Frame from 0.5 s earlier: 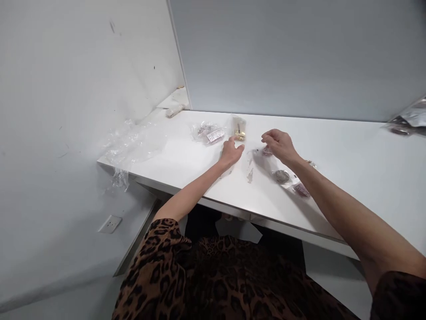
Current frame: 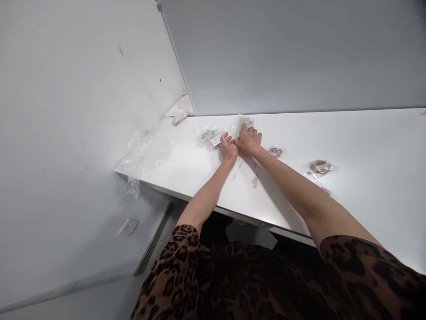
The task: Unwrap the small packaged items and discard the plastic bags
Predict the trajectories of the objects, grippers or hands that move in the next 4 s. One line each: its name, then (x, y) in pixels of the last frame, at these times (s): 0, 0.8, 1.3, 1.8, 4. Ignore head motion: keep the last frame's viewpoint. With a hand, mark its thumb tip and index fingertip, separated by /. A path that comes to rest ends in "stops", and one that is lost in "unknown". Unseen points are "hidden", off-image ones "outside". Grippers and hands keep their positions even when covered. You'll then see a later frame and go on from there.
gold foil sachets: (245, 130) (255, 146) (277, 162) hidden (285, 187)
large clear plastic bag: (246, 122) (246, 135) (279, 127) (310, 109) outside
left hand: (232, 146)/(227, 133) (249, 134)/(248, 136) (265, 139)/(265, 141) unknown
right hand: (235, 141)/(243, 127) (267, 148)/(268, 141) (287, 130)/(284, 143) (347, 111)/(333, 118) outside

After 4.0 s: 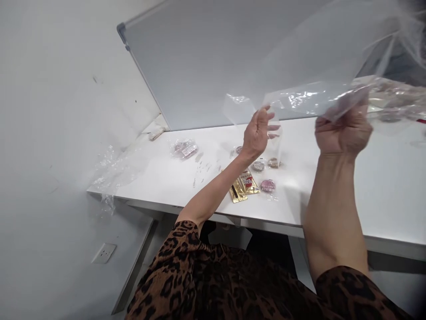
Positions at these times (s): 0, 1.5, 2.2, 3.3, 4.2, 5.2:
round grey packet: (258, 165) (258, 165) (258, 165) (250, 158) hidden hidden
round golden-brown packet: (274, 163) hidden hidden (261, 163) hidden (352, 136)
large clear plastic bag: (313, 89) (122, 157) (97, 156) (112, 158) stops
left hand: (264, 111)/(276, 115) (124, 178)/(120, 169) (134, 166)/(118, 145) (236, 174)/(237, 165) (236, 175)/(241, 168) (240, 175)/(241, 167)
right hand: (346, 108)/(347, 85) (228, 156)/(231, 154) (266, 157)/(271, 153) (248, 166)/(261, 163) unknown

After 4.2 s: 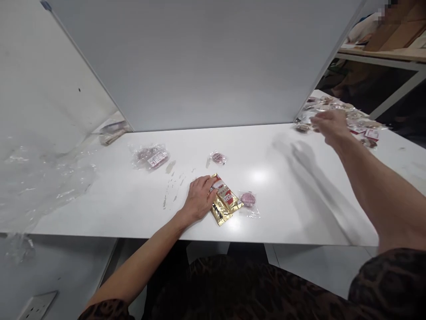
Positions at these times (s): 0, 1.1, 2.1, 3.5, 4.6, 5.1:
small round pink packet: (218, 158) (219, 158) (336, 102) hidden hidden hidden
round golden-brown packet: hidden (310, 144) (310, 144) (310, 144) (310, 144) (313, 159)
gold foil sachets: (224, 202) (224, 202) (224, 202) (211, 204) (325, 106) (309, 112)
left hand: (214, 189)/(218, 179) (218, 189)/(218, 179) (215, 189)/(218, 180) (209, 178)/(214, 171) (211, 184)/(212, 177) (214, 186)/(215, 178)

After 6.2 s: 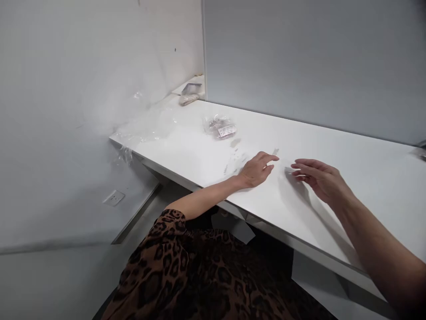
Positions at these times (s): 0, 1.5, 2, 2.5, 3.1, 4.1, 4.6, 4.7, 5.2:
crinkled clear plastic bag: (226, 130) (283, 150) (302, 148) (282, 140) (279, 118) (276, 166) (273, 167) (272, 166) (270, 145)
red and white flat packet: (227, 132) (284, 152) (299, 149) (287, 151) (282, 154) (289, 162) (282, 162) (289, 162) (274, 162)
plastic-wrapped bundle of round items: (216, 124) (262, 147) (254, 140) stops
left hand: (271, 164)/(279, 159) (248, 141)/(250, 143) (297, 141)/(294, 130) (280, 120)/(290, 123) (262, 107)/(283, 98) (285, 156)/(287, 152) (272, 173)/(266, 170) (274, 164)/(267, 165) (280, 121)/(269, 130)
right hand: (297, 167)/(299, 163) (289, 149)/(294, 150) (308, 144)/(310, 147) (303, 140)/(299, 142) (288, 153)/(294, 148) (307, 174)/(293, 172) (286, 162)/(292, 150) (290, 160)/(296, 151) (302, 146)/(299, 146)

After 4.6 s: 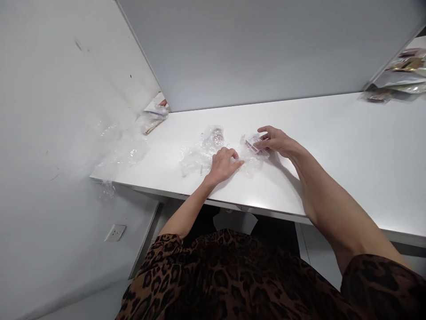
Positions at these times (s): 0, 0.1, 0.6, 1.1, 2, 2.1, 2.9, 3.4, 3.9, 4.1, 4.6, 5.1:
crinkled clear plastic bag: (249, 154) (248, 153) (238, 135) (251, 145) (264, 143) (266, 141) (256, 153) (260, 171) (258, 170) (259, 171) (247, 172) (227, 168)
red and white flat packet: (255, 147) (261, 144) (247, 149) (257, 156) (265, 156) (267, 155) (273, 154) (269, 158) (276, 163) (281, 166) (286, 163) (273, 152)
red and white flat packet: hidden hidden hidden hidden hidden hidden hidden hidden hidden hidden (277, 171) (249, 160)
left hand: (243, 161)/(237, 160) (240, 152)/(234, 155) (227, 114)/(223, 124) (231, 133)/(234, 145) (256, 156)/(256, 134) (256, 141)/(255, 133) (253, 187)/(257, 189) (251, 174)/(251, 160) (239, 161)/(239, 164) (239, 160)/(239, 163) (230, 155)/(231, 158) (201, 149)/(204, 153)
right hand: (253, 146)/(256, 133) (255, 143)/(259, 133) (255, 129)/(256, 128) (270, 128)/(271, 129) (286, 129)/(291, 127) (289, 129)/(295, 126) (299, 124)/(307, 123) (262, 164)/(263, 152) (267, 170)/(273, 162) (272, 174)/(276, 162) (271, 167)/(281, 161) (265, 147)/(270, 141)

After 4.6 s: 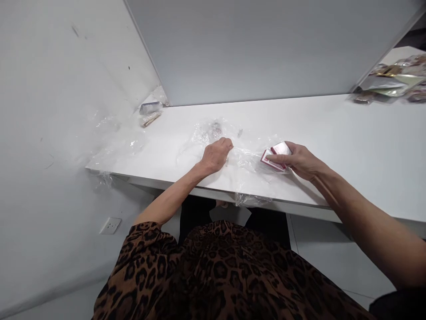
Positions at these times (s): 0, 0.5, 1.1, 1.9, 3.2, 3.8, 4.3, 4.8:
crinkled clear plastic bag: (243, 164) (224, 160) (210, 150) (140, 92) (115, 140) stops
red and white flat packet: (280, 153) (268, 145) (268, 145) (269, 145) (262, 144) (265, 141) stops
red and white flat packet: (272, 161) (246, 152) (246, 144) (222, 154) stops
plastic-wrapped bundle of round items: (216, 129) (216, 129) (216, 129) (216, 129) (216, 129) (214, 132) (231, 123) (228, 126)
left hand: (228, 146)/(229, 150) (201, 140)/(203, 144) (185, 122)/(183, 130) (47, 85)/(69, 84) (86, 130)/(74, 137) (214, 133)/(206, 140) (227, 105)/(223, 113) (224, 117)/(223, 121)
right hand: (266, 157)/(275, 152) (261, 140)/(266, 134) (253, 144)/(253, 144) (268, 141)/(270, 137) (261, 143)/(265, 144) (222, 146)/(224, 142) (228, 139)/(239, 118) (236, 133)/(241, 130)

